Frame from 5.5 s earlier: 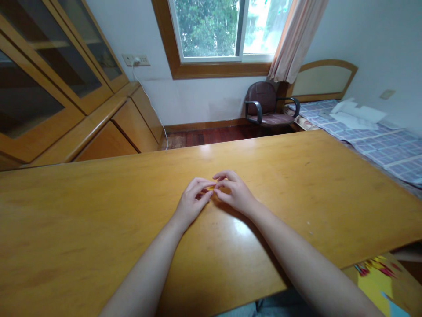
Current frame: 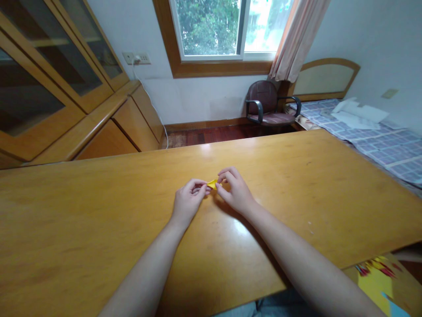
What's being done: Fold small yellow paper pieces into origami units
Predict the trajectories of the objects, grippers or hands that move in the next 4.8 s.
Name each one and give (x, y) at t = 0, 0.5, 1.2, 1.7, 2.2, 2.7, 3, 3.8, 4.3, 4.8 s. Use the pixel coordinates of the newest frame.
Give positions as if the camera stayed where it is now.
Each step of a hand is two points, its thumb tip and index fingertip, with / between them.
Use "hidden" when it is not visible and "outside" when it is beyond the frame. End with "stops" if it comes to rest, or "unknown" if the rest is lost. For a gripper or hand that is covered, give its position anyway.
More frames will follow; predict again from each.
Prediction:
right hand: (219, 185)/(219, 184) (215, 184)/(216, 172) (217, 184)/(219, 183) (217, 186)/(219, 180) (216, 187)/(218, 183) (215, 191)/(215, 185) stops

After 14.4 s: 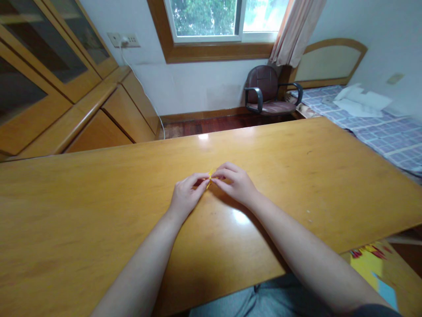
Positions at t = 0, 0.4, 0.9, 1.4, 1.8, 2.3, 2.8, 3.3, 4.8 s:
left hand: (208, 182)/(210, 179) (208, 182)/(210, 180) (207, 181)/(209, 179) (205, 176)/(203, 176) (206, 178)/(204, 177) (205, 178)/(205, 178) (205, 178)/(205, 179) (209, 181)/(208, 176) (201, 177)/(203, 175)
right hand: (214, 180)/(212, 180) (214, 180)/(212, 182) (215, 179)/(212, 179) (214, 177)/(211, 178) (212, 179)/(211, 175) (210, 182)/(215, 170) (210, 182)/(217, 173) (212, 179)/(214, 177) (211, 181)/(211, 182)

